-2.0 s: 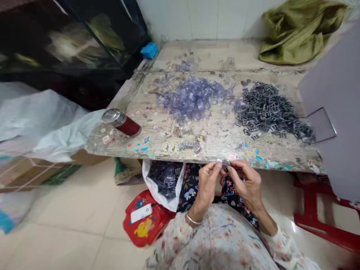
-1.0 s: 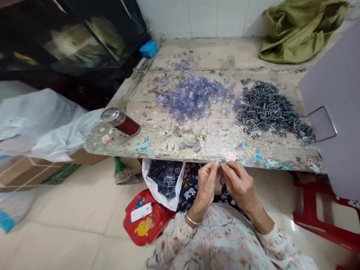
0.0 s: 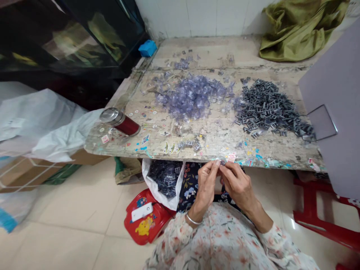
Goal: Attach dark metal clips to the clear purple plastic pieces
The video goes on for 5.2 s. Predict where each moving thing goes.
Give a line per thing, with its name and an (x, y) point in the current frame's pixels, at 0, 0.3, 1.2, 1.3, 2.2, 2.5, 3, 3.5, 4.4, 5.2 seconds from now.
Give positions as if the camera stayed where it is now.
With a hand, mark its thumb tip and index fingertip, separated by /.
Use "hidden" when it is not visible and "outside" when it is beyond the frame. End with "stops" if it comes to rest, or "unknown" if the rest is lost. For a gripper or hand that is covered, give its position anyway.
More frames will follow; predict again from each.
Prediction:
dark metal clip: (222, 162) (223, 162) (227, 163) (227, 164) (226, 164) (231, 158) (239, 148) (233, 151) (222, 170) (222, 172)
right hand: (225, 173)/(217, 167) (225, 172)/(217, 167) (231, 166)/(228, 160) (233, 164)/(231, 159) (230, 165)/(230, 164) (233, 156)/(233, 151) (241, 154)/(238, 147) (237, 155)/(233, 152) (234, 183)/(224, 174) (230, 179)/(224, 169)

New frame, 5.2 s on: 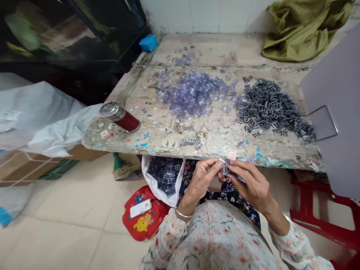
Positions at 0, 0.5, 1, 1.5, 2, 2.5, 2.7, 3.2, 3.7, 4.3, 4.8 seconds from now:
clear purple plastic piece: (224, 164) (223, 169) (222, 173) (222, 173) (222, 164) (222, 153) (222, 155) (217, 152) (199, 149) stops
dark metal clip: (225, 170) (224, 172) (222, 175) (223, 174) (222, 165) (223, 154) (222, 156) (218, 152) (199, 149) stops
left hand: (225, 163)/(227, 170) (225, 168)/(229, 165) (222, 170)/(226, 176) (222, 172)/(224, 180) (223, 162)/(227, 164) (220, 156)/(225, 155) (220, 157)/(224, 155) (214, 152)/(218, 155) (192, 148)/(195, 146) (222, 151)/(222, 153) (220, 154)/(220, 156)
right hand: (232, 177)/(227, 166) (230, 176)/(223, 163) (228, 180)/(222, 167) (227, 180)/(222, 172) (227, 167)/(222, 161) (227, 156)/(223, 154) (225, 156)/(223, 156) (225, 151)/(222, 151) (218, 120)/(216, 122) (224, 151)/(218, 151) (245, 134)/(243, 133)

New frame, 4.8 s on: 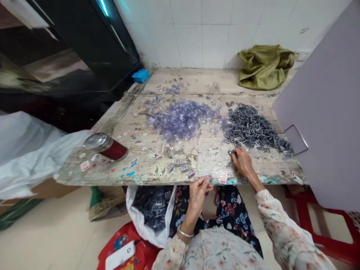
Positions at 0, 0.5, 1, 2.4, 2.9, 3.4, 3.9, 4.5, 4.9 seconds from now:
dark metal clip: (231, 153) hidden hidden (212, 181) stops
left hand: (211, 178)/(211, 179) (211, 179)/(210, 180) (210, 180)/(210, 182) (212, 181)/(216, 185) (212, 181)/(217, 188) (212, 182)/(217, 185) (212, 182)/(216, 188) stops

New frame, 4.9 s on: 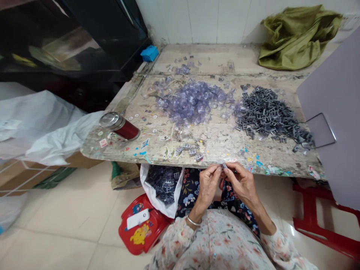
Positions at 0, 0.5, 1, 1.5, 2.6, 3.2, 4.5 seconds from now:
clear purple plastic piece: (221, 167) (221, 168) (221, 167) (222, 166) (222, 166) (223, 165) (227, 171)
dark metal clip: (224, 167) (223, 168) (223, 167) (223, 166) (223, 167) (227, 166) (227, 175)
left hand: (222, 168)/(225, 174) (221, 168)/(223, 176) (222, 168)/(225, 171) (223, 167)/(225, 172) (223, 167)/(226, 173) (224, 167)/(226, 172) (227, 173)/(232, 175)
right hand: (225, 171)/(223, 167) (222, 173)/(221, 167) (223, 172)/(221, 166) (223, 171)/(222, 167) (223, 170)/(222, 167) (228, 167)/(227, 167) (233, 183)/(229, 175)

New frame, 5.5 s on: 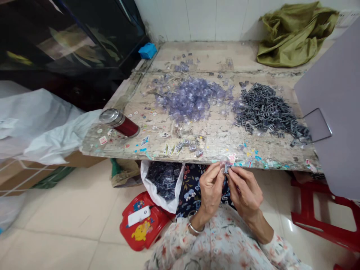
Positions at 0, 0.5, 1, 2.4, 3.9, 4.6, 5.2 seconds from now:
clear purple plastic piece: (226, 165) (226, 167) (227, 167) (225, 168) (222, 171) (225, 155) (226, 159)
dark metal clip: (227, 170) (226, 171) (230, 170) (225, 171) (223, 172) (226, 155) (227, 159)
left hand: (225, 169)/(230, 167) (225, 170)/(229, 173) (225, 172)/(229, 170) (224, 171)/(231, 171) (223, 175)/(229, 181) (225, 157)/(229, 156) (224, 160)/(228, 159)
right hand: (231, 179)/(228, 171) (231, 181)/(228, 174) (235, 179)/(231, 173) (230, 178)/(227, 173) (226, 179)/(224, 174) (231, 158)/(227, 155) (229, 159)/(227, 159)

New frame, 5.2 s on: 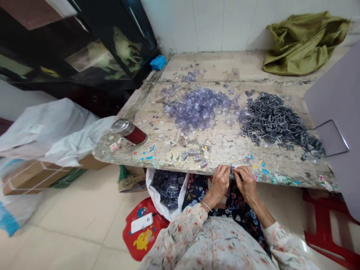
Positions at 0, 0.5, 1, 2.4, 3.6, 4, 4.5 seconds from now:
clear purple plastic piece: (232, 171) (212, 158) hidden hidden hidden hidden hidden
dark metal clip: (232, 172) (212, 159) hidden hidden hidden hidden hidden
clear purple plastic piece: hidden hidden (228, 133) (229, 174) (231, 176) (232, 177) (231, 182)
dark metal clip: hidden hidden hidden (251, 154) (233, 178) (234, 179) (233, 183)
left hand: (229, 172)/(234, 171) (209, 159)/(212, 156) (208, 156)/(211, 153) (233, 174)/(233, 176) (232, 176)/(236, 183) (232, 177)/(238, 181) (232, 182)/(237, 185)
right hand: (235, 172)/(232, 172) (229, 134)/(227, 130) (228, 136)/(226, 131) (254, 157)/(248, 153) (238, 189)/(231, 178) (238, 186)/(234, 175) (236, 188)/(232, 177)

